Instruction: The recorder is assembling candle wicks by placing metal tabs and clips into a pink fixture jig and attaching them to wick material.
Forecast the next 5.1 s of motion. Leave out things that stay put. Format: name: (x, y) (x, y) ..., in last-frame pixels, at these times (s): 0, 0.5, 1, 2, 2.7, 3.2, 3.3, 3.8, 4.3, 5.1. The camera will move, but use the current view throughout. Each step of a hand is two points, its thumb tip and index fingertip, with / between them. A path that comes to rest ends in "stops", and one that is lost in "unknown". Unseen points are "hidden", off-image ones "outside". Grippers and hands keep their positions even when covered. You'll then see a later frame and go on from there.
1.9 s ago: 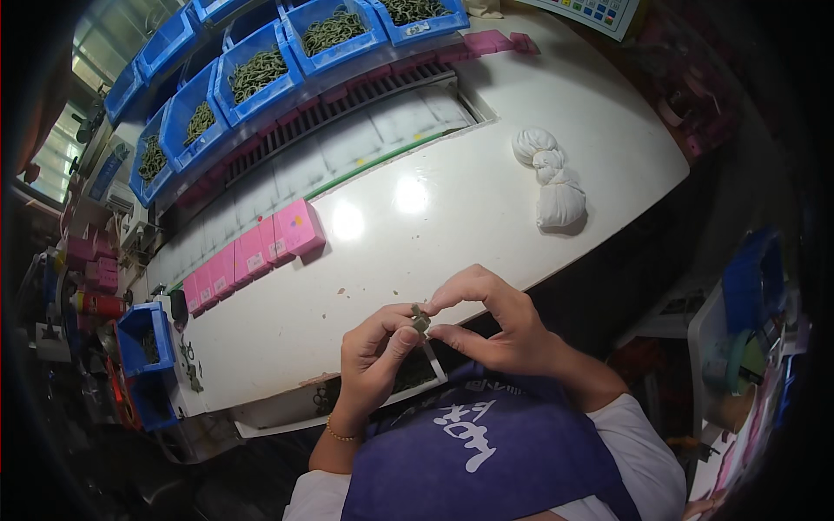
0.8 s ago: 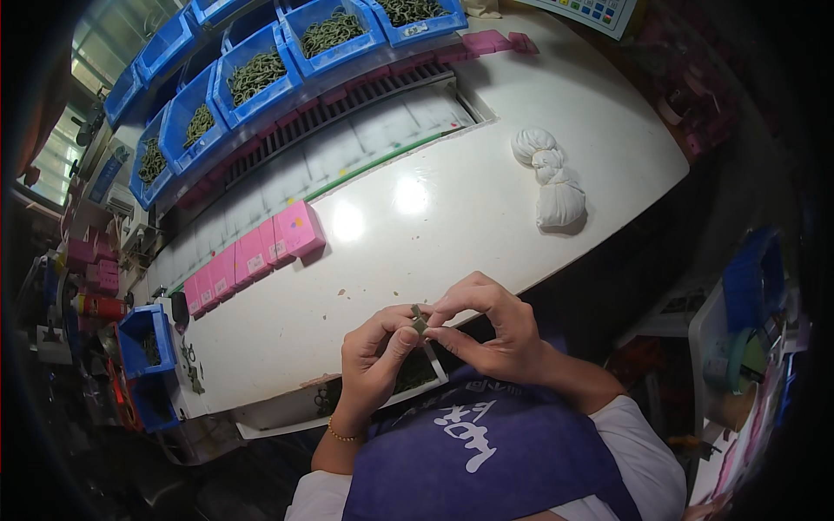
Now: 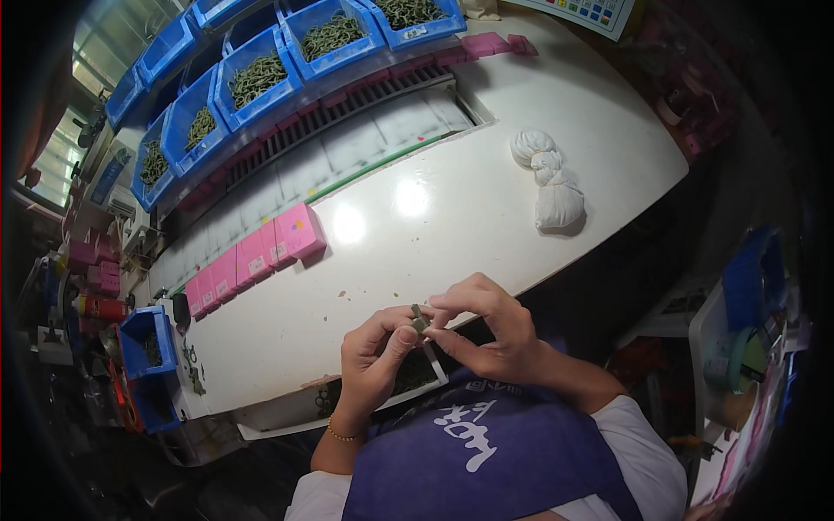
right hand: (434, 334)/(429, 297) (435, 333)/(430, 296) (434, 336)/(434, 296) (438, 332)/(440, 321) (440, 334)/(443, 321) (439, 333)/(436, 310) (438, 333)/(435, 312) (442, 338)/(440, 323) (438, 358)/(429, 346) (445, 336)/(440, 313)

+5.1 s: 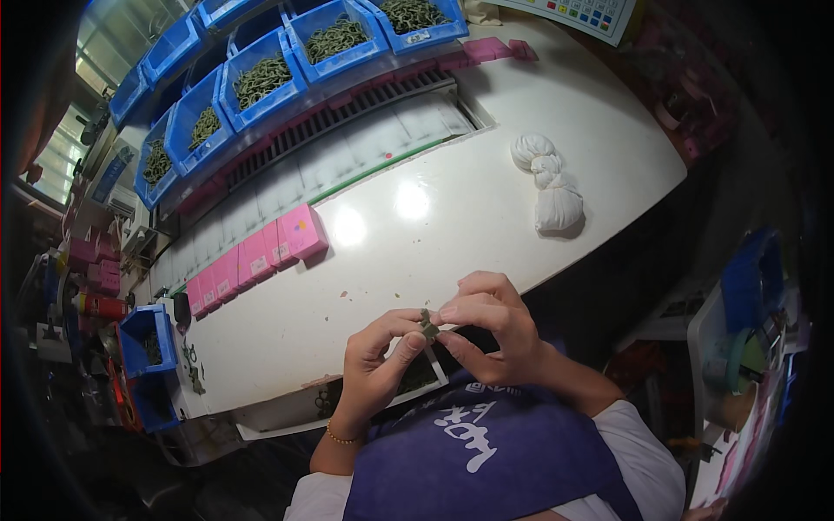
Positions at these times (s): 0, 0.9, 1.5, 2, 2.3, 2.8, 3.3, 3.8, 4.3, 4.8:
green wax ring: (429, 328) (427, 328) (427, 328) (426, 330) (427, 330) (411, 327) (414, 338) (417, 338) (421, 343) (424, 342)
left hand: (420, 337)/(429, 332) (417, 336)/(426, 334) (417, 338)/(428, 334) (418, 338)/(427, 334) (417, 337)/(427, 335) (380, 327)/(398, 339) (387, 329)/(416, 338) (402, 331)/(418, 327) (405, 335)/(423, 328) (408, 337)/(423, 328)
right hand: (446, 335)/(442, 312) (443, 336)/(442, 312) (442, 335)/(444, 306) (442, 336)/(440, 302) (443, 336)/(443, 301) (452, 322)/(446, 300) (432, 333)/(423, 313) (438, 336)/(425, 318) stops

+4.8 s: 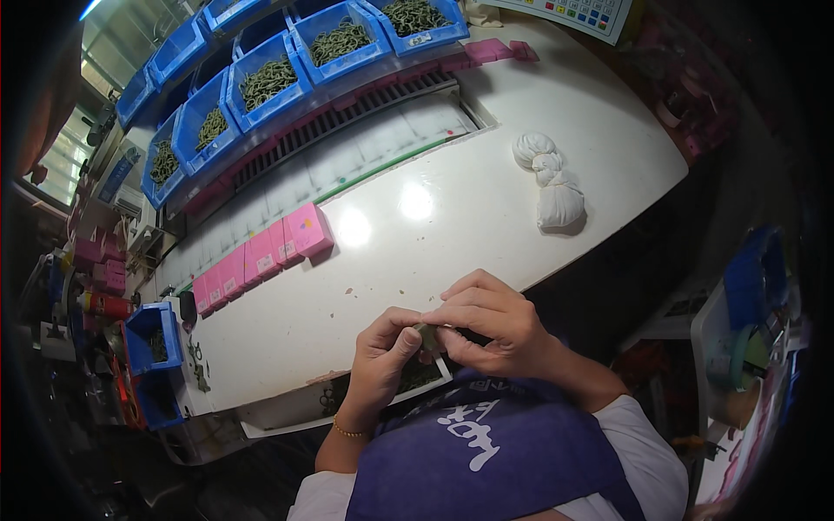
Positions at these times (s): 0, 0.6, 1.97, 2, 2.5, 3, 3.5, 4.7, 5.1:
green wax ring: (427, 336) (427, 335) (418, 305) (418, 306) (420, 312) (419, 311) (423, 311) (415, 308) (426, 296)
left hand: (412, 331)/(427, 323) (410, 326)/(427, 323) (431, 319)/(416, 287) (431, 319)/(417, 287) (432, 327)/(423, 290) (433, 328)/(415, 289) (436, 329)/(420, 293) (418, 315)/(416, 303) (398, 287)/(431, 299)
right hand: (445, 330)/(431, 314) (447, 330)/(432, 313) (457, 289)/(461, 274) (456, 288)/(458, 271) (450, 308)/(439, 292) (445, 306)/(444, 299) (449, 306)/(448, 302) (436, 330)/(420, 318) (441, 305)/(424, 305)

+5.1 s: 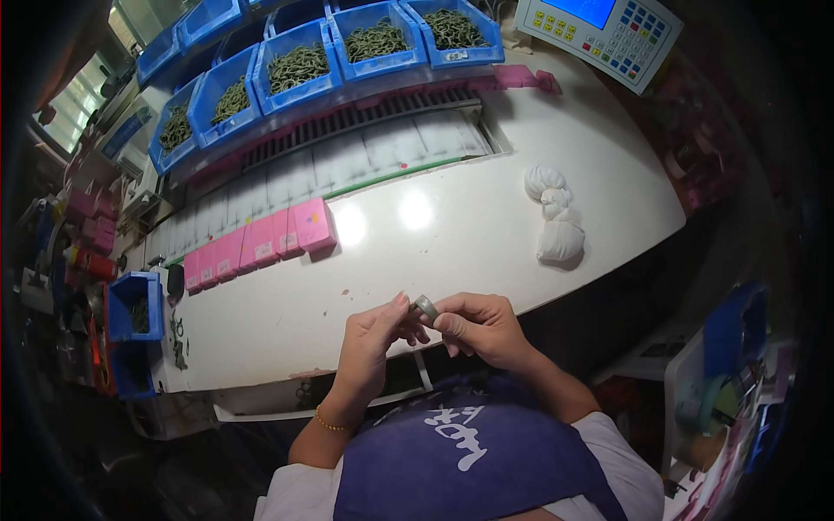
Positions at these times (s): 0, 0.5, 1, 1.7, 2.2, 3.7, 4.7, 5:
green wax ring: (425, 309) (437, 286) (428, 271) (412, 265) (403, 259) hidden hidden hidden
left hand: (399, 296)/(428, 312) (438, 309)/(429, 272) (426, 287)/(425, 263) (418, 288)/(409, 250) (410, 276)/(400, 248) (305, 318)/(301, 315) (398, 399)/(389, 383) (394, 419)/(395, 411)
right hand: (439, 320)/(420, 317) (446, 284)/(420, 292) (439, 281)/(413, 271) (424, 272)/(398, 267) (415, 256)/(402, 267) (295, 61)/(297, 45) (323, 333)/(321, 282) (281, 389)/(261, 359)

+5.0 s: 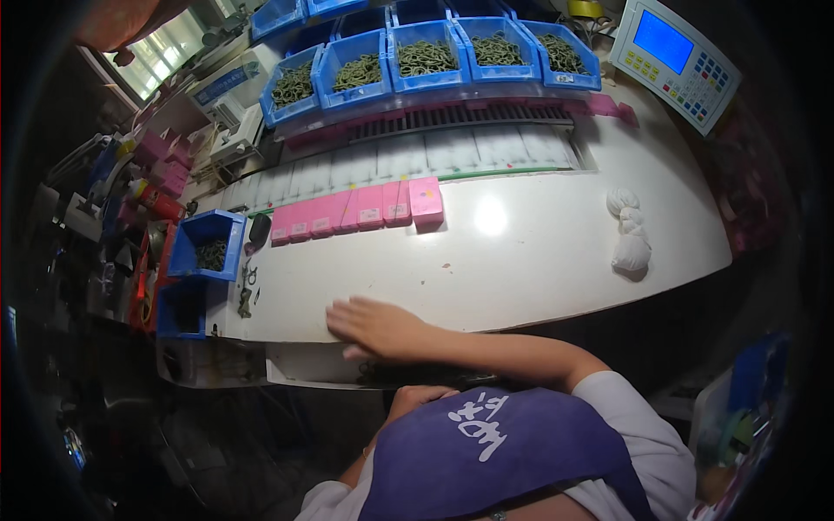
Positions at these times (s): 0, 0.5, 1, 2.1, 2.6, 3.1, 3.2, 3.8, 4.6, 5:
pink rubber mold block: (426, 201) (426, 201) (464, 235) (478, 297) (484, 299) (480, 293) (469, 291) stops
white workbench drawer: (378, 369) (390, 364) (403, 370) (387, 365) stops
left hand: (457, 400)/(456, 393) (432, 226)/(405, 203) (465, 248)/(450, 220) (501, 314)/(477, 270) (504, 318)/(478, 263) (482, 317)/(479, 263) (465, 315)/(465, 262) (474, 308)/(462, 280) stops
right hand: (350, 354)/(335, 321) (462, 368)/(441, 355) (482, 355)/(474, 338) (499, 302)/(490, 263) (494, 295)/(481, 280) (501, 300)/(489, 278) (503, 304)/(490, 278) (484, 316)/(475, 273) (481, 315)/(472, 273) (477, 312)/(482, 265)

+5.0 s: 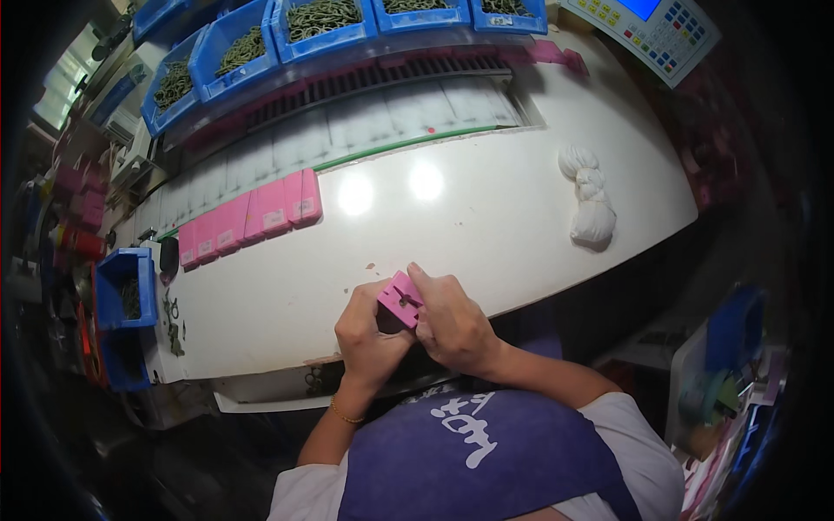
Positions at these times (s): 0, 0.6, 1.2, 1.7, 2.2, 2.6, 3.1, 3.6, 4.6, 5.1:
left hand: (417, 312)/(393, 284) (429, 316)/(394, 289) (426, 321)/(395, 287) (421, 323)/(392, 289) (413, 325)/(387, 289) (427, 324)/(394, 289) (426, 319)/(400, 284) (418, 320)/(403, 281) (431, 323)/(401, 287) (429, 327)/(396, 288)
right hand: (417, 316)/(413, 266) (405, 305)/(386, 266) (416, 331)/(385, 273) (426, 326)/(390, 281) (426, 330)/(387, 280) (407, 319)/(390, 276) (405, 315)/(409, 292) (430, 319)/(427, 303) (414, 309)/(408, 282) (417, 315)/(410, 285)

